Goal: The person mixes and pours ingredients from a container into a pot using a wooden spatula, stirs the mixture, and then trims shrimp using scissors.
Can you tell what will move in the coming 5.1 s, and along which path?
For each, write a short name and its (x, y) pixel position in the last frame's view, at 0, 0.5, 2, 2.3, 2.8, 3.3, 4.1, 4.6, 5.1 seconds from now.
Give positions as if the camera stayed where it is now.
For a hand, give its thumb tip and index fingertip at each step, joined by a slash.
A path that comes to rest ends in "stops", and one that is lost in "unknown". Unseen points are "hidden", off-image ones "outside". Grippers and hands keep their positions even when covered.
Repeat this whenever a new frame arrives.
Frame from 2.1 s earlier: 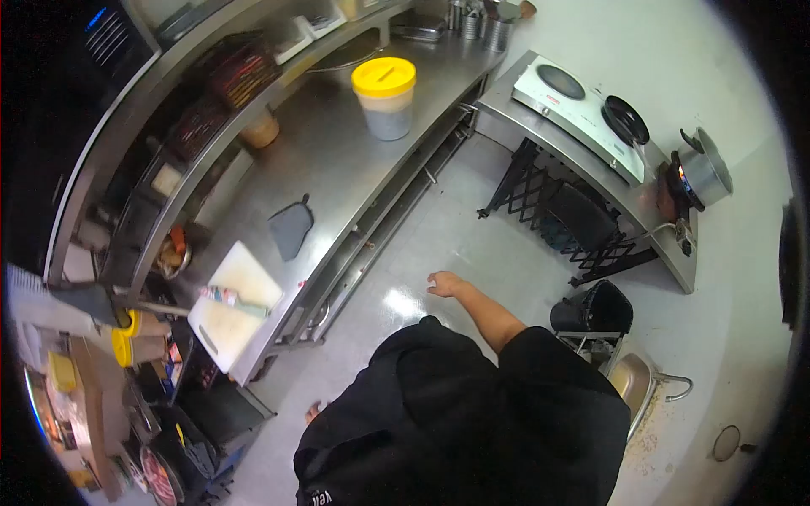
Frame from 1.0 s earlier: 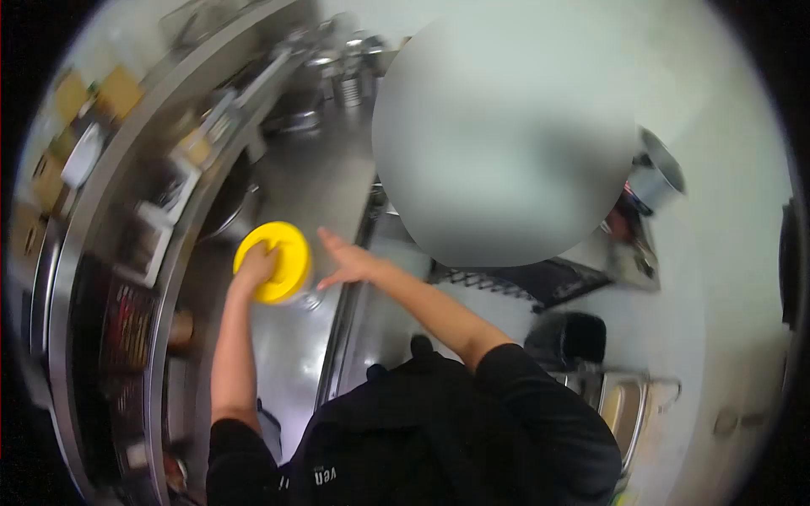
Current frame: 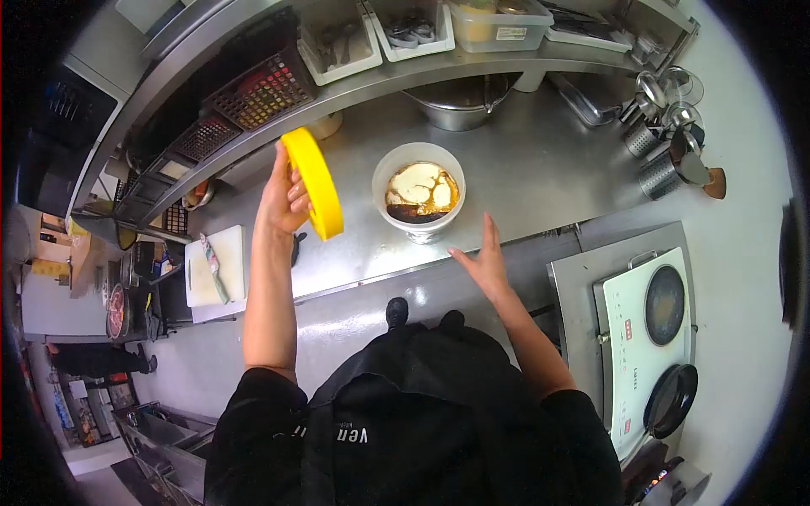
translucent plastic container: (419, 191) (419, 191) (427, 188) (467, 175) (492, 161) (491, 162) (491, 162) (496, 172) (497, 170)
yellow round lid: (314, 183) (309, 223) (350, 218) stops
dark-tipped wooden spatula: hidden hidden (682, 145) (682, 145) (686, 152) (691, 108) (551, 140) (527, 160) (513, 158)
left hand: (275, 143)/(292, 174) (274, 213)/(293, 203) (383, 148)/(387, 163) (430, 134)/(428, 152) (458, 126)/(452, 144) (477, 125)/(454, 109) (471, 151)/(472, 154) (468, 123)/(464, 130) (467, 121)/(466, 133)
right hand: (452, 251)/(490, 214) (497, 270)/(520, 248) (724, 184)/(721, 187) (709, 145)/(710, 154) (684, 137)/(697, 141) (722, 89)/(727, 88) (588, 165)/(586, 167) (552, 163)/(552, 166) (529, 165)/(529, 166)

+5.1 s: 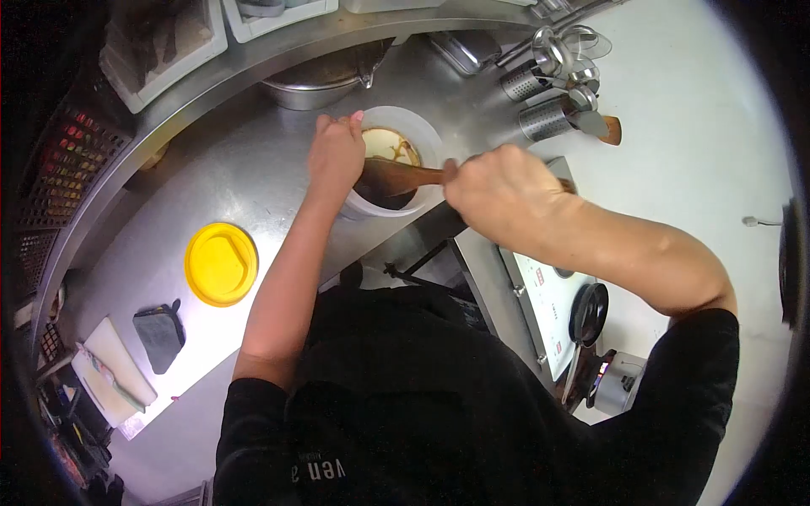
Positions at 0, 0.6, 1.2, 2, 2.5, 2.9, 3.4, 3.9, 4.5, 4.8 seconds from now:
translucent plastic container: (390, 163) (390, 164) (393, 163) (387, 159) (389, 163) (389, 161) (387, 166) (386, 167) (387, 170) (373, 164)
dark-tipped wooden spatula: (445, 177) (441, 176) (455, 189) (455, 144) (487, 140) (468, 140) (473, 138) (437, 155) (421, 171) (412, 176)
right hand: (482, 200)/(480, 198) (455, 182)/(447, 174) (453, 196)/(451, 187) (453, 156)/(443, 130) (493, 164)/(481, 153) (451, 152)/(442, 139) (469, 150)/(415, 128) (391, 174)/(416, 171) (378, 184)/(403, 172) (372, 190)/(397, 174)

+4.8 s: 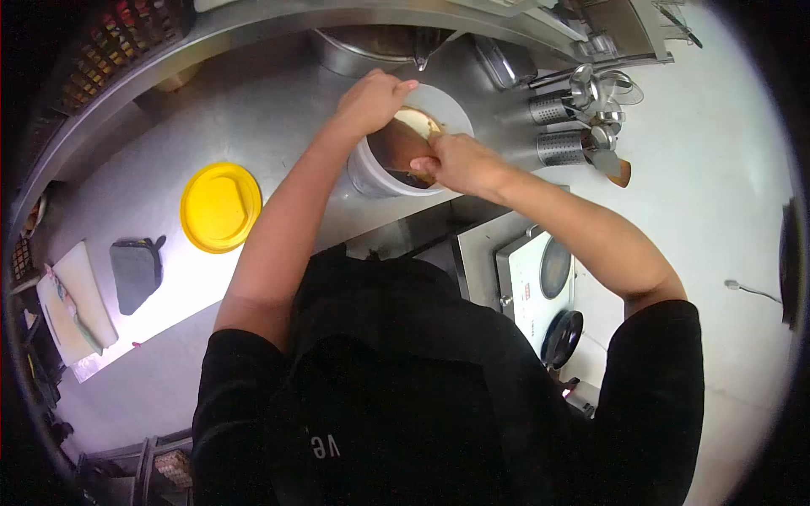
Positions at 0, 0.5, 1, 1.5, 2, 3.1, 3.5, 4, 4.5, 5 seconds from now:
translucent plastic container: (406, 143) (425, 141) (411, 140) (373, 114) (396, 149) (410, 160) (413, 161) (418, 164) (438, 162) (557, 313)
dark-tipped wooden spatula: (449, 162) (523, 175) (512, 204) (496, 234) (517, 223) (491, 163) (553, 195) (510, 194) (490, 262) (487, 322)
left hand: (414, 84)/(401, 93) (395, 92)/(386, 103) (391, 97)/(379, 86) (380, 68)/(355, 64) (360, 138)/(350, 135) (398, 95)/(377, 105) (412, 102)/(386, 106) (408, 108)/(392, 103) (417, 209)/(418, 188) (555, 319)/(569, 303)
right hand: (413, 164)/(437, 157) (512, 173)/(504, 162) (515, 213)/(509, 203) (497, 244)/(490, 237) (517, 244)/(507, 231) (444, 162)/(442, 141) (514, 192)/(519, 165) (500, 189)/(496, 165) (489, 247)/(474, 253) (497, 312)/(487, 301)

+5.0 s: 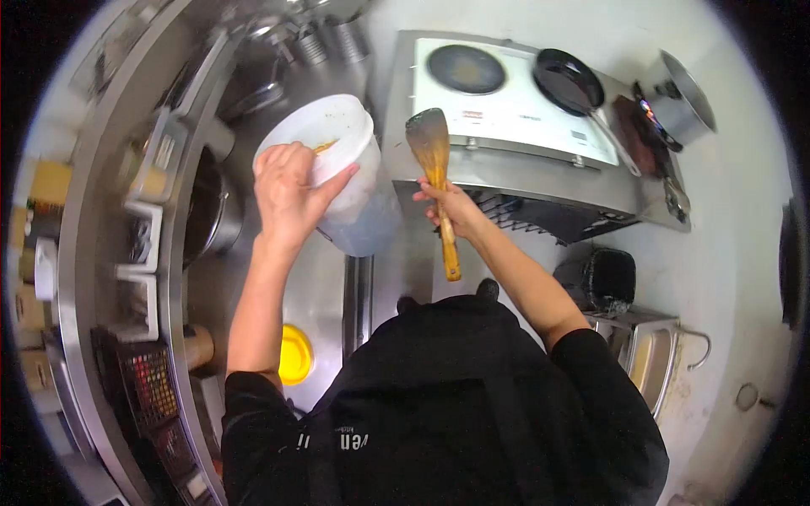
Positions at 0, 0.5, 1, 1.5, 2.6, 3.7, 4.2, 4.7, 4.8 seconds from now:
translucent plastic container: (332, 175) (696, 156) (743, 143) (726, 114) (706, 97) (694, 96) stops
dark-tipped wooden spatula: (439, 194) (635, 254) (736, 187) (741, 154) (731, 119) (726, 108) stops
left hand: (348, 171)/(319, 163) (740, 163)/(740, 147) unknown
right hand: (424, 182)/(420, 184) (681, 198)/(654, 164) (750, 184)/(739, 162) (754, 145)/(737, 130) (733, 100)/(719, 108) (725, 93)/(718, 103) stops

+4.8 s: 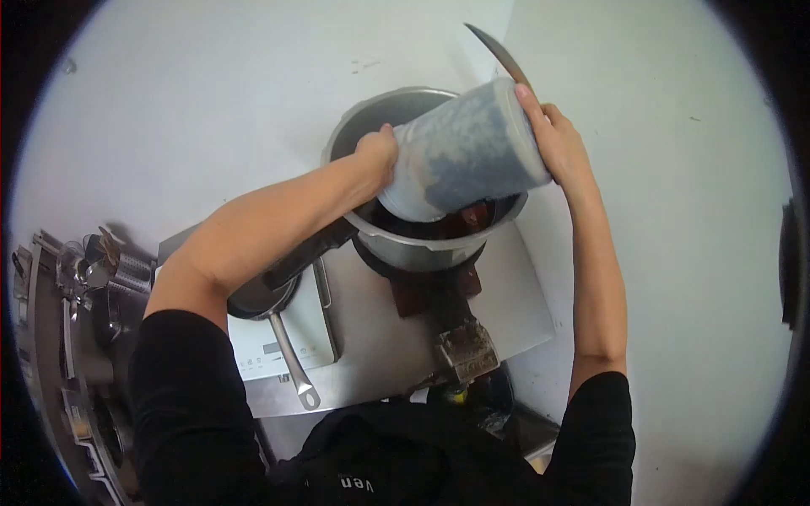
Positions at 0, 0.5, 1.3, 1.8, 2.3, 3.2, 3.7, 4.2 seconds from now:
translucent plastic container: (461, 152) (462, 151) (463, 153) (471, 152) (491, 125) (501, 76) (478, 54) (476, 114)
dark-tipped wooden spatula: (540, 114) (546, 105) (548, 108) (555, 109) (582, 79) (592, 14) outside (616, 30)
left hand: (386, 124)/(383, 145) (383, 123)/(384, 144) (388, 125)/(389, 145) (394, 132)/(395, 150) (410, 132)/(414, 145) (411, 33)/(420, 85) (380, 37)/(394, 64) (384, 77)/(386, 88)
right hand: (524, 90)/(532, 121) (522, 92)/(539, 116) (523, 90)/(540, 118) (529, 92)/(539, 116) (532, 49)/(540, 74) outside/(588, 13) outside (610, 47)/(614, 47)

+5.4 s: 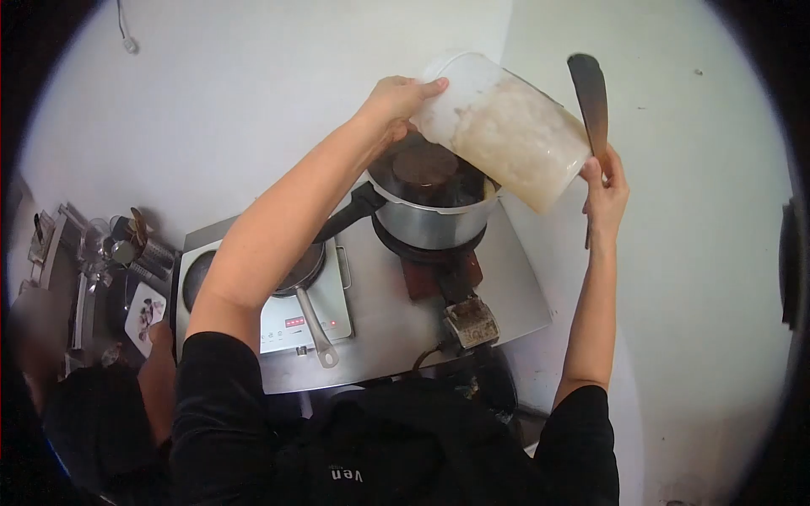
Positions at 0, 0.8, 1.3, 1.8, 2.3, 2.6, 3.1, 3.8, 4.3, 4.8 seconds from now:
translucent plastic container: (501, 130) (578, 279) (538, 279) (515, 288) stops
dark-tipped wooden spatula: (597, 154) (606, 335) (586, 309) (527, 200) (499, 199) (499, 211) (461, 177) (441, 112) (508, 145) (520, 163)
left hand: (449, 84)/(438, 95) (536, 309)/(549, 300) (522, 311)/(530, 291) (380, 243)/(368, 216) (361, 227)/(340, 210) (361, 225)/(340, 219) stops
right hand: (584, 155)/(597, 142) (610, 329)/(594, 326) (577, 314)/(590, 300) (537, 212)/(535, 199) (493, 201)/(496, 198) (489, 214)/(493, 209) (452, 182)/(453, 180) (436, 114)/(440, 115) (495, 141)/(498, 142) (513, 162)/(509, 161)

